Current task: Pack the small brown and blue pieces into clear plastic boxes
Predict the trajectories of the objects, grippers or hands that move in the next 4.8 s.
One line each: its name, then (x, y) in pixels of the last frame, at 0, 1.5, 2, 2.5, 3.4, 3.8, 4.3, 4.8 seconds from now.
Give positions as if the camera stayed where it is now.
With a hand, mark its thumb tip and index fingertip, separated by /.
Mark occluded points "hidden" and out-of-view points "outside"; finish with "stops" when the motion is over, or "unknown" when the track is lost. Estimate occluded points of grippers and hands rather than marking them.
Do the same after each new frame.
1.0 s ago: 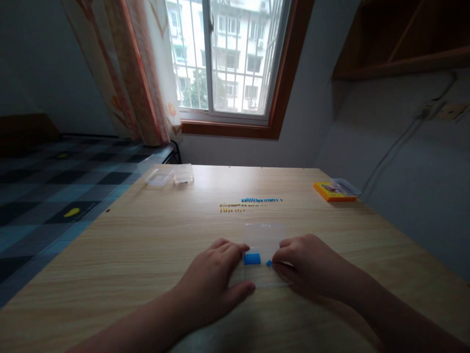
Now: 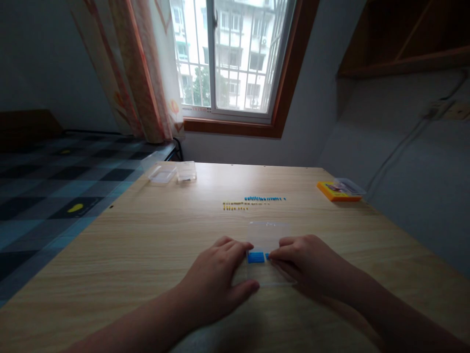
small blue pieces: hidden hidden hidden (247, 200) (286, 259) (271, 273) (272, 273) (276, 273)
right hand: (278, 264)/(276, 273) (281, 260)/(276, 268) (256, 187)/(255, 189) (245, 198)/(249, 196) (291, 258)/(287, 264) (279, 273)/(276, 284) (283, 274)/(283, 289) (276, 263)/(271, 272)

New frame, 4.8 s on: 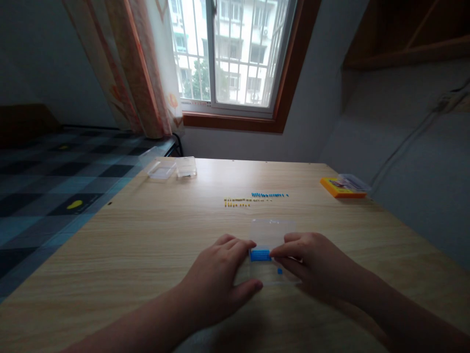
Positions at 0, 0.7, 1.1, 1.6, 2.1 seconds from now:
right hand: (280, 261)/(274, 270) (285, 261)/(276, 268) (283, 260)/(277, 268) (281, 261)/(276, 269) (295, 275)/(296, 288)

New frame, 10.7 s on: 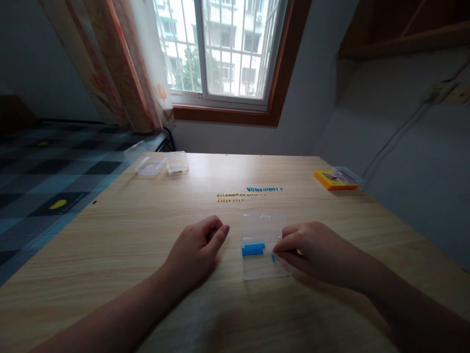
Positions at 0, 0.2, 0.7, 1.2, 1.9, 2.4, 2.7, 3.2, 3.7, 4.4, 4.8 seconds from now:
small blue piece: (273, 258) (273, 260) (263, 251) (259, 247) (259, 248) hidden hidden hidden hidden hidden hidden
small blue piece: hidden hidden hidden hidden hidden (247, 190) (247, 190) (246, 190) (244, 189) (290, 225) (267, 256)
left hand: (228, 228)/(218, 245) (230, 232)/(221, 247) (240, 253)/(237, 245) stops
right hand: (283, 255)/(281, 267) (284, 261)/(290, 276) (274, 255)/(274, 267) (269, 248)/(266, 258) (270, 249)/(268, 260) (267, 180)/(263, 180) (250, 186)/(248, 187) (243, 186)/(245, 183) (242, 184)/(245, 183) (295, 226)/(290, 225) (275, 257)/(266, 261)

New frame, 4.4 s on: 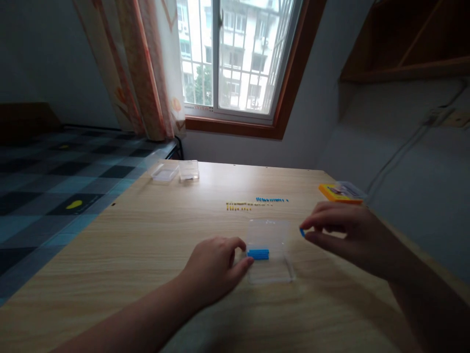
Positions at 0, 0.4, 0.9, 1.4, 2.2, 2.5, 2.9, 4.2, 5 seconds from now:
small blue piece: (303, 232) (277, 264) (274, 263) (269, 254) (269, 254) hidden hidden hidden hidden
small blue pieces: hidden hidden hidden hidden hidden (258, 199) (258, 199) (294, 224) (272, 272)
right hand: (306, 235)/(300, 234) (283, 267)/(275, 270) (284, 266)/(282, 277) (278, 259)/(272, 268) (277, 258)/(273, 267) (289, 241)/(281, 243) (269, 193)/(267, 193) (297, 227)/(292, 228) (283, 269)/(276, 277)

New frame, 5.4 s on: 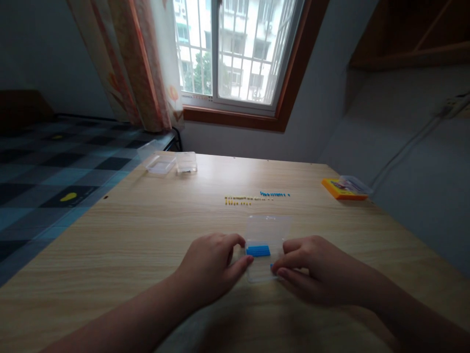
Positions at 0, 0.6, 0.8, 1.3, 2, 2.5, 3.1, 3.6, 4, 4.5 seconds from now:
small blue pieces: (272, 267) (278, 258) (278, 258) (278, 258) (278, 258) (277, 258) (276, 257) (270, 249) stops
right hand: (286, 275)/(286, 287) (284, 255)/(279, 264) (282, 255)/(278, 264) (282, 253)/(279, 263) (288, 258)/(289, 271) (286, 256)/(285, 268) (284, 259)/(290, 274) (280, 254)/(279, 266) (280, 253)/(276, 264) (288, 245)/(288, 255)

